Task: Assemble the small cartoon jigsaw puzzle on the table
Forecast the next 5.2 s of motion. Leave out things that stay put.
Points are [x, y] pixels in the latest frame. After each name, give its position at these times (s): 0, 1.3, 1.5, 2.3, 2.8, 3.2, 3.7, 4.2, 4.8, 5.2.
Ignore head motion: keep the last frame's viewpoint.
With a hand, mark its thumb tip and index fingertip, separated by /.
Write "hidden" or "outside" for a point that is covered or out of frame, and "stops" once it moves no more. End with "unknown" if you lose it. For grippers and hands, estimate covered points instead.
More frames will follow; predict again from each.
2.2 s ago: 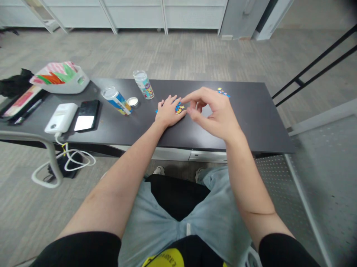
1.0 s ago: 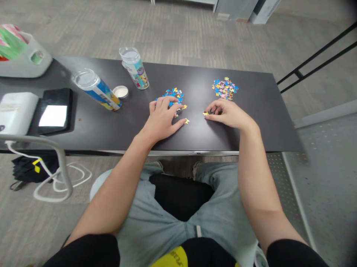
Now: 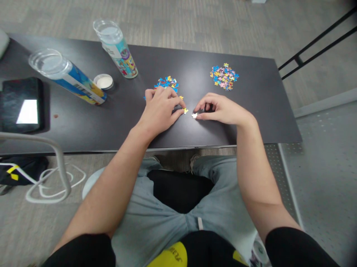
yellow and white corner puzzle piece: [194, 116] [195, 116] [195, 116] [195, 116] [192, 117] [181, 115] [186, 114] stops
orange-yellow puzzle piece: [185, 111] [179, 99] [181, 100] [180, 96] [186, 96] stops
white and yellow puzzle piece: hidden hidden hidden [158, 105] [160, 105] [166, 104] [183, 115] stops
left hand: [182, 110]/[184, 110] [172, 101]/[172, 99] [169, 98]/[170, 100] [149, 103]/[145, 101] [157, 109]/[155, 106] [171, 109]/[162, 105] [178, 116]/[177, 113] [180, 117]/[179, 115] [182, 118]/[181, 116] [183, 118]/[181, 117]
right hand: [196, 118]/[195, 114] [186, 103]/[178, 100] [186, 103]/[180, 103] [182, 99]/[179, 97] [187, 120]/[194, 111] [175, 109]/[178, 106] [186, 113]/[191, 116] [186, 118]/[187, 113] [185, 120]/[185, 115] [185, 119]/[186, 116]

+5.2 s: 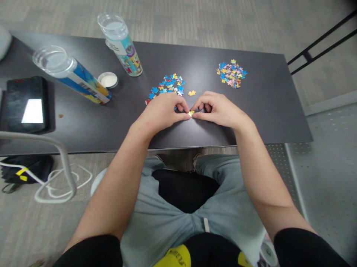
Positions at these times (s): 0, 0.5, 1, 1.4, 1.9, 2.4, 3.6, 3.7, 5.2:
yellow and white corner puzzle piece: [192, 113] [204, 110] stops
white and yellow puzzle piece: [190, 114] [200, 111] stops
yellow edge puzzle piece: hidden [204, 103] [199, 94] [206, 97] [207, 100] [206, 101] [205, 105] stops
left hand: [189, 117]/[187, 115] [168, 96]/[169, 87] [187, 104]/[188, 89] [194, 106]/[196, 93] [201, 109]/[204, 100] [201, 111]/[201, 95] [199, 105]/[200, 93] [197, 103]/[201, 97] [198, 106]/[197, 92]
right hand: [191, 118]/[192, 115] [203, 106]/[205, 106] [198, 97]/[198, 96] [207, 97]/[207, 95] [205, 104]/[207, 102] [206, 104]/[208, 103] [202, 96]/[196, 88] [200, 95]/[195, 89] [203, 99]/[203, 96]

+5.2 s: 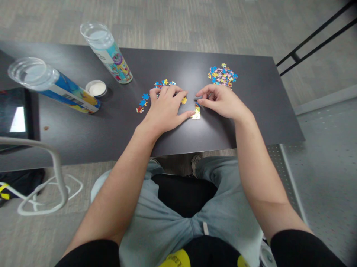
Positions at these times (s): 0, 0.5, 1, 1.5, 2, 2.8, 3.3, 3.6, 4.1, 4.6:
left hand: [191, 111]/[190, 97] [162, 98]/[166, 90] [155, 97]/[159, 91] [143, 103]/[149, 99] [150, 103]/[158, 97] [159, 113]/[167, 106] [166, 110]/[167, 107] [170, 105]/[168, 104] [168, 97]/[168, 96] [163, 109]/[161, 105]
right hand: [196, 104]/[196, 100] [196, 110]/[197, 102] [198, 106]/[198, 98] [184, 104]/[184, 102] [175, 102]/[171, 97] [172, 102]/[166, 100] [186, 101]/[180, 92] [193, 101]/[187, 94] [199, 100]/[195, 93] [189, 102]/[182, 92]

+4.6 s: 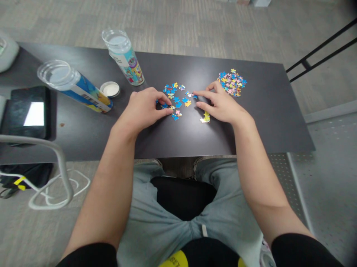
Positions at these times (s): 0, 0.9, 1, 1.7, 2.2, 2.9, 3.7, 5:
yellow and white patterned puzzle piece: [172, 108] [172, 106] [183, 106] [199, 120] stops
red puzzle piece: hidden hidden hidden [149, 111] [149, 111] [149, 111] [157, 114] [162, 115]
left hand: [171, 111]/[169, 107] [173, 109]/[170, 107] [181, 110]/[180, 109] [195, 117]/[197, 118] [199, 119]/[197, 118] [161, 97]/[158, 97] [159, 116]/[151, 116] [158, 104]/[159, 95]
right hand: [197, 105]/[190, 95] [205, 119]/[201, 99] [204, 119]/[201, 99] [202, 118]/[201, 99] [199, 119]/[201, 100] [209, 119]/[205, 98] [205, 118]/[203, 97] [181, 91]/[183, 88]

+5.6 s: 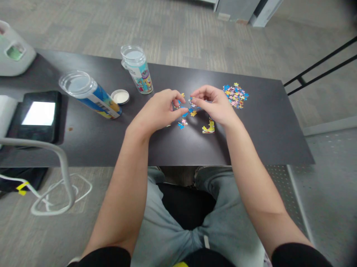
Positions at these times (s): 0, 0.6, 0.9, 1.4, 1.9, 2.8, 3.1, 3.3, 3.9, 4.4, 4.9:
blue and white puzzle piece: [191, 101] [202, 110] [201, 127] [202, 129] stops
left hand: [185, 111]/[184, 107] [198, 114]/[194, 117] [192, 127]/[194, 129] [197, 128]/[197, 129] [201, 127]/[196, 124] [205, 125]/[199, 122] [191, 104]/[186, 104] [178, 102]/[173, 101] [174, 97]/[170, 97] [181, 125]/[174, 114] [182, 120]/[179, 115]
right hand: [186, 101]/[190, 99] [203, 113]/[206, 107] [207, 123]/[212, 117] [207, 131]/[206, 117] [207, 131]/[206, 116] [207, 132]/[205, 116] [209, 124]/[210, 111] [206, 123]/[209, 112] [196, 120]/[192, 116] [188, 125]/[187, 122] [197, 124]/[199, 117]

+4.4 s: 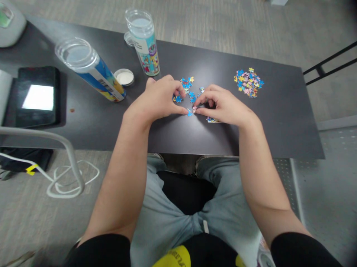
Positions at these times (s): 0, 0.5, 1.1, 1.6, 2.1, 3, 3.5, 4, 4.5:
pink and white puzzle piece: [195, 109] [194, 109] [195, 108] [202, 115] [204, 119] stops
blue edge puzzle piece: [190, 113] [186, 109] hidden hidden hidden [186, 106] stops
left hand: [188, 112]/[180, 100] [189, 107]/[187, 101] [194, 112]/[192, 107] [202, 120]/[197, 117] [208, 118]/[199, 116] [199, 90]/[190, 90] [185, 87]/[181, 84] [177, 117]/[170, 88] [176, 115]/[174, 95]
right hand: [196, 112]/[195, 109] [207, 111]/[208, 104] [216, 116]/[218, 109] [212, 122]/[216, 111] [211, 123]/[213, 110] [219, 113]/[223, 104] [211, 102]/[204, 91] [205, 96]/[198, 88] [202, 94]/[202, 91]

